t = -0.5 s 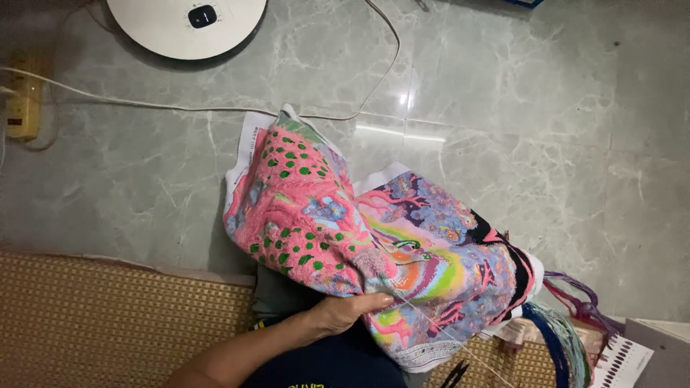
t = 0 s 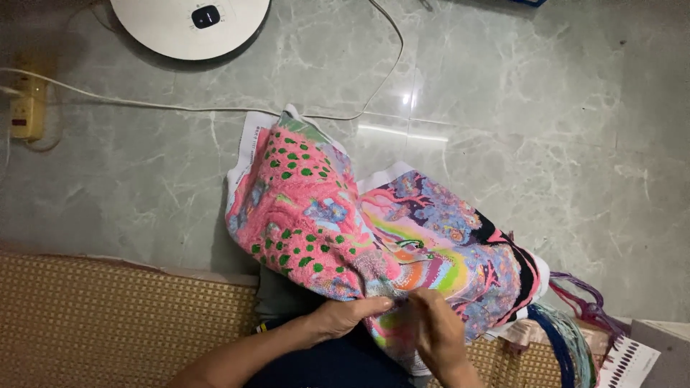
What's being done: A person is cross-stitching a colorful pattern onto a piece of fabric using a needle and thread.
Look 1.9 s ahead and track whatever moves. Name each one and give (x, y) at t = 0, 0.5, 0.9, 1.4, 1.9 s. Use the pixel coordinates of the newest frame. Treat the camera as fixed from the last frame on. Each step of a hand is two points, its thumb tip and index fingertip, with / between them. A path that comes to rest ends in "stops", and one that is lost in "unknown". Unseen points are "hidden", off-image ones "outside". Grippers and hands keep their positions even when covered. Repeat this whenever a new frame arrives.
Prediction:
needle with pale thread: (408, 296) (399, 289) (397, 288) (392, 284) hidden
left hand: (387, 305)/(398, 288) (387, 305)/(397, 289) (386, 304)/(398, 289) (380, 293)/(385, 289) (390, 294)/(399, 285)
right hand: (412, 306)/(411, 294) (406, 302)/(406, 287) (407, 303)/(403, 286) (387, 298)/(395, 280) (375, 357)/(372, 350)

